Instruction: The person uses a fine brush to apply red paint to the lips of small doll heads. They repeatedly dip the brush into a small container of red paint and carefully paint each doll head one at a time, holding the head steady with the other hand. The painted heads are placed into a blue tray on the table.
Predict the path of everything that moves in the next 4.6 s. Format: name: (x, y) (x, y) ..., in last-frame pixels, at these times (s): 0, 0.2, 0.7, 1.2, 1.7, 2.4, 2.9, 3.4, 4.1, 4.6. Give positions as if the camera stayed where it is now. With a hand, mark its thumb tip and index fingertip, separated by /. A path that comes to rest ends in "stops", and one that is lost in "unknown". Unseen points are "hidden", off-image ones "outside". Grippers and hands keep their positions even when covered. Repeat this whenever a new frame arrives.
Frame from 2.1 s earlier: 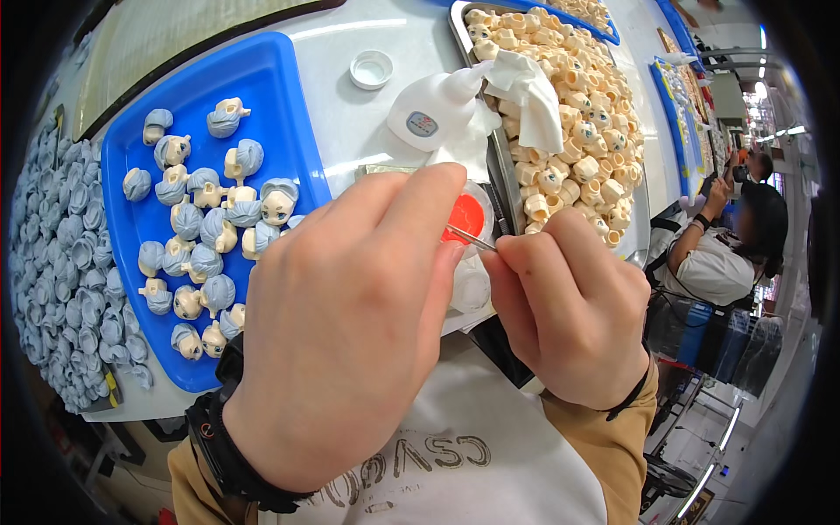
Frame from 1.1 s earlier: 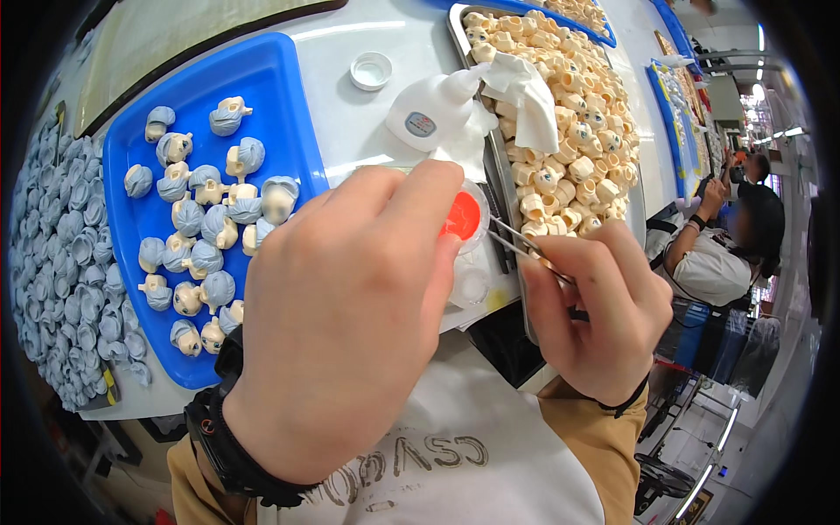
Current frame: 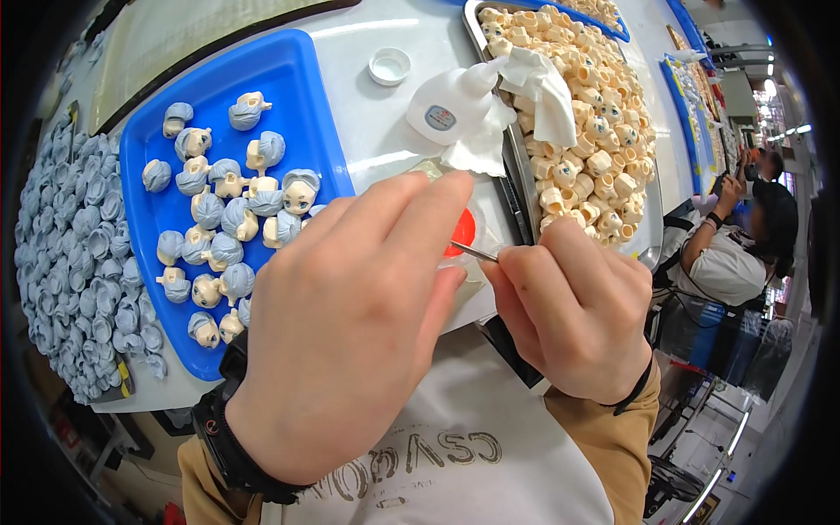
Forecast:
metal tweezers: (493, 259) (493, 261) (495, 262) (497, 260) (535, 259) (498, 265) (532, 273) (521, 279) (621, 363) (563, 349)
clear plastic holder with red cup: (453, 231) (452, 233) (454, 231) (454, 229) (451, 229) (455, 229) (453, 243) (458, 246) (461, 249) (462, 252)
left hand: (433, 278)/(456, 189) (433, 278)/(451, 191) (425, 275)/(453, 183) (409, 261)/(445, 195) (408, 262)/(442, 192) (401, 323)/(443, 225) (388, 326)/(422, 225) (413, 287)/(456, 203) (430, 293)/(453, 212) (422, 297)/(445, 214)
right hand: (513, 285)/(523, 275) (498, 275)/(517, 268) (516, 293)/(525, 281) (501, 269)/(519, 270) (545, 269)/(556, 269) (504, 277)/(522, 273) (539, 279)/(554, 263) (538, 293)/(548, 272) (605, 407)/(623, 347) (527, 346)/(546, 313)

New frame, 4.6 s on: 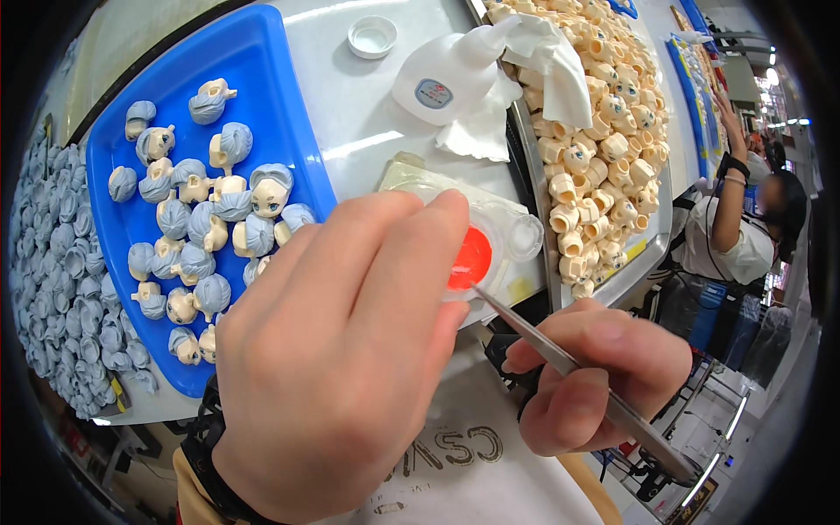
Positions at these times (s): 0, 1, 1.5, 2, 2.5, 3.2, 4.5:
metal tweezers: (580, 378) (533, 355) (562, 382) (524, 381) (505, 356) (547, 388) (528, 383)
left hand: (416, 308)/(440, 214) (413, 298)/(439, 214) (412, 306)/(436, 214) (411, 310)/(437, 218) (409, 309)/(441, 216) (419, 304)/(448, 227) (406, 304)/(427, 231)
right hand: (539, 370)/(564, 339) (480, 362)/(500, 354) (515, 391)/(516, 347) (464, 376)/(480, 363) (444, 359)/(458, 364) (475, 380)/(504, 361) (461, 376)/(481, 361)

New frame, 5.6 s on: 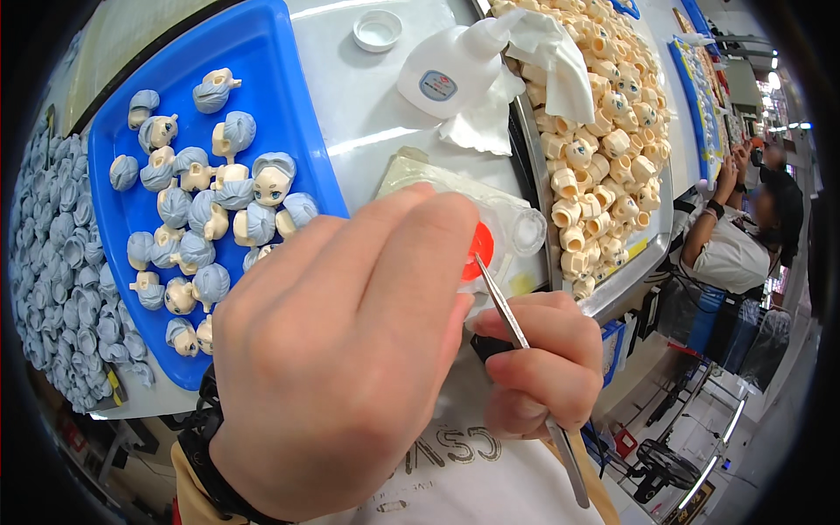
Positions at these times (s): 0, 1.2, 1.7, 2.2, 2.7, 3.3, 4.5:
metal tweezers: (535, 374) (569, 379) (549, 370) (564, 381) (531, 381) (547, 373) (533, 362)
left hand: (473, 299)/(508, 202) (428, 297)/(452, 202) (432, 286)/(456, 205) (477, 301)/(507, 209) unknown
right hand: (471, 356)/(494, 356) (509, 361)/(529, 356) (484, 347)/(505, 343) (510, 363)/(523, 358) (463, 372)/(487, 362) (501, 395)/(511, 359) (486, 372)/(487, 368)

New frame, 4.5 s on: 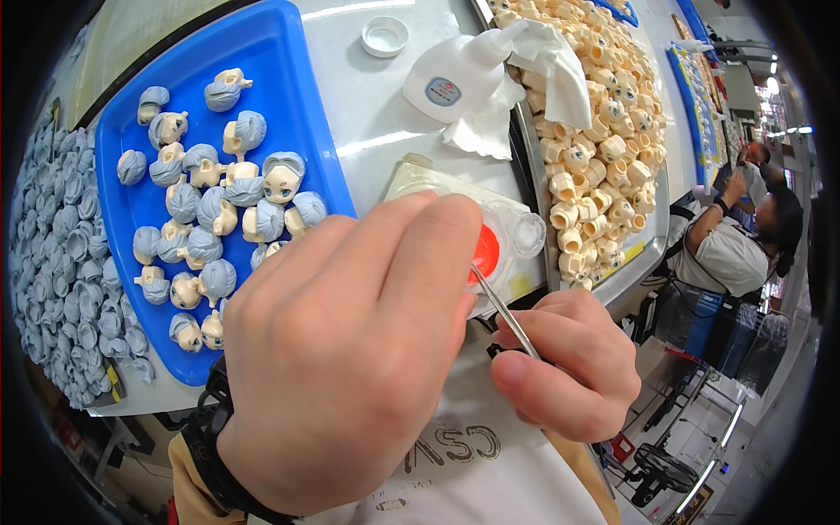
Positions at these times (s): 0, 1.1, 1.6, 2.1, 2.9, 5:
metal tweezers: (533, 357) (560, 372) (559, 356) (559, 365) (562, 343) (553, 365)
left hand: (431, 287)/(457, 215) (471, 298)/(512, 218) (431, 286)/(460, 220) (421, 293)/(452, 221) (406, 287)/(436, 218) unknown
right hand: (486, 368)/(488, 361) (506, 356)/(523, 319) (507, 352)/(520, 318) (502, 346)/(513, 325) (568, 367)/(537, 333) (486, 371)/(513, 330)

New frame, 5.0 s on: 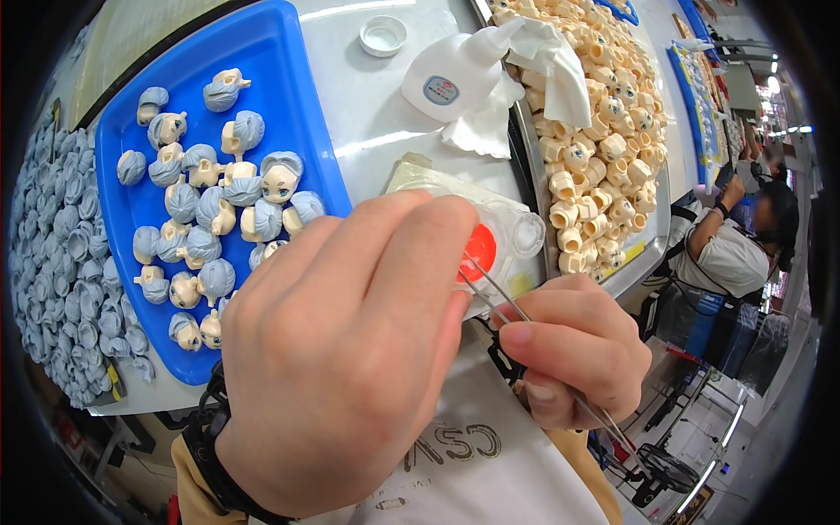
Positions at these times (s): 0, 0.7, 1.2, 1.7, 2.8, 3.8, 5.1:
metal tweezers: (551, 365) (544, 372) (551, 358) (524, 377) (549, 371) (539, 382) (547, 364)
right hand: (484, 371)/(510, 330) (479, 363)/(497, 340) (487, 392)/(504, 343) (453, 375)/(477, 345) (479, 377)/(499, 342) (476, 365)/(485, 333) (478, 359)/(498, 336)

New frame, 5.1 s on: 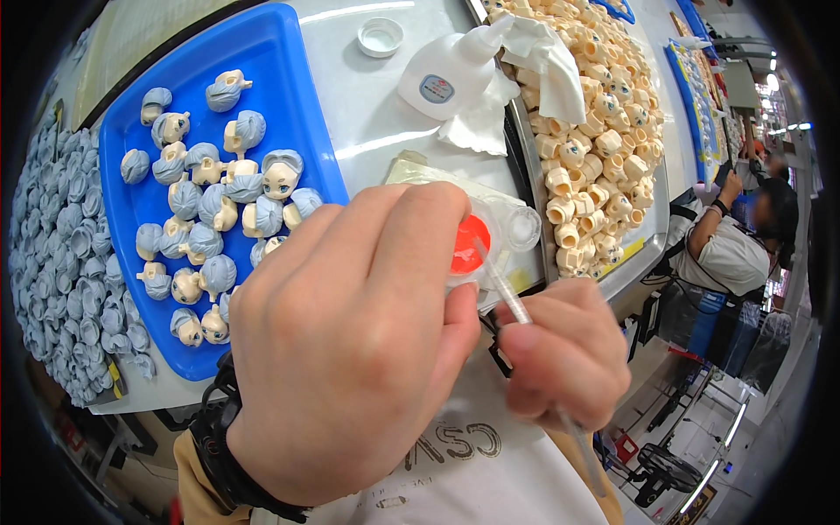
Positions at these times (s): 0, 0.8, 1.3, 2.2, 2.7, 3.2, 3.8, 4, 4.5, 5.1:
metal tweezers: (543, 357) (533, 347) (555, 360) (582, 364) (571, 343) (584, 350) (576, 348) (565, 339) (575, 361) (571, 346)
right hand: (475, 353)/(494, 328) (480, 335)/(491, 314) (503, 341)/(509, 316) (561, 337)/(525, 306) (517, 327)/(514, 311) (539, 338)/(540, 320) (516, 332)/(517, 306) (526, 324)/(518, 305) (512, 341)/(518, 313) (524, 330)/(525, 308)

